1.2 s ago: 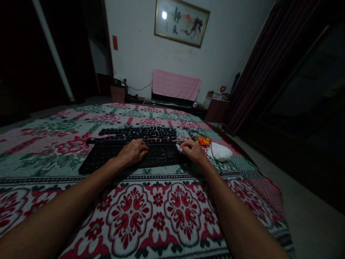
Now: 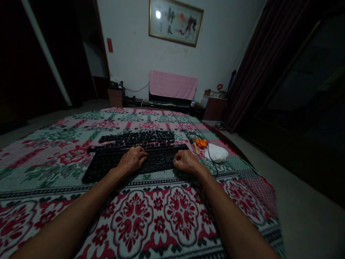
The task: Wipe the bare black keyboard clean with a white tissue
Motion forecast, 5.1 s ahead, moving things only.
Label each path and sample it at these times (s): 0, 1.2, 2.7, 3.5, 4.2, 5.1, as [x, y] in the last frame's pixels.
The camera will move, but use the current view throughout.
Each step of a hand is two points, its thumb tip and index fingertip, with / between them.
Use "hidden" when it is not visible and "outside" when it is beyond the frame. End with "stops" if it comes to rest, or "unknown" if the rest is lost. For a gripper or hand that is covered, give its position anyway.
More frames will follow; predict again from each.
small white tissue wad: hidden [180, 151] [199, 144] stops
orange cloth: [201, 143] [201, 143] [201, 143] [201, 143] [205, 140] [155, 146]
left hand: [146, 157]/[147, 156] [146, 157]/[148, 156] [146, 158]/[147, 157] [146, 158]/[146, 156] [146, 157]/[147, 157] [155, 151]/[153, 146]
right hand: [176, 161]/[174, 163] [183, 154]/[181, 154] [207, 143]/[205, 142] [202, 141]/[200, 141] [208, 138]/[205, 141] [160, 145]/[161, 138]

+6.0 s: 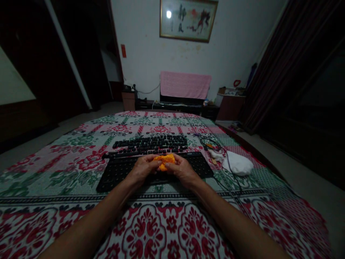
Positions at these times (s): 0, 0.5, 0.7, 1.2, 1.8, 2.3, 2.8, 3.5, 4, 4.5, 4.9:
orange cloth: [165, 160] [163, 163] [164, 163] [166, 159] [164, 167] [164, 157] [151, 154] [132, 156] [136, 157] [126, 159] [131, 156]
left hand: [163, 162]/[163, 159] [162, 159]/[162, 158] [162, 160]/[161, 161] [167, 166]/[170, 160] [164, 169]/[166, 171] [165, 159]/[164, 156] [152, 152]/[153, 152] [129, 157]/[133, 157] [134, 157]/[137, 158] [123, 158]/[126, 160] [126, 156]/[131, 156]
right hand: [166, 164]/[164, 156] [167, 162]/[163, 159] [166, 163]/[162, 159] [166, 164]/[166, 157] [166, 166]/[164, 163] [166, 159]/[165, 157] [166, 164]/[162, 160] [157, 168]/[156, 159] stops

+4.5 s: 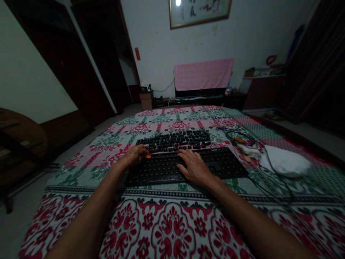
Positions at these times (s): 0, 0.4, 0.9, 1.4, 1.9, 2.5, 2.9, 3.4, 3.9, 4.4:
orange cloth: [148, 156] [152, 153] [151, 156] [141, 149] [145, 156] [153, 157] [141, 154] [137, 154] stops
left hand: [145, 156]/[148, 157] [147, 154]/[152, 154] [147, 155]/[152, 155] [137, 152]/[142, 149] [141, 155]/[146, 157] [147, 158]/[153, 157] [136, 157]/[141, 156] [133, 158]/[135, 158] stops
right hand: [179, 165]/[177, 156] [179, 165]/[177, 156] [179, 165]/[177, 156] [179, 165]/[177, 156] [179, 165]/[177, 157] [167, 175]/[164, 165] stops

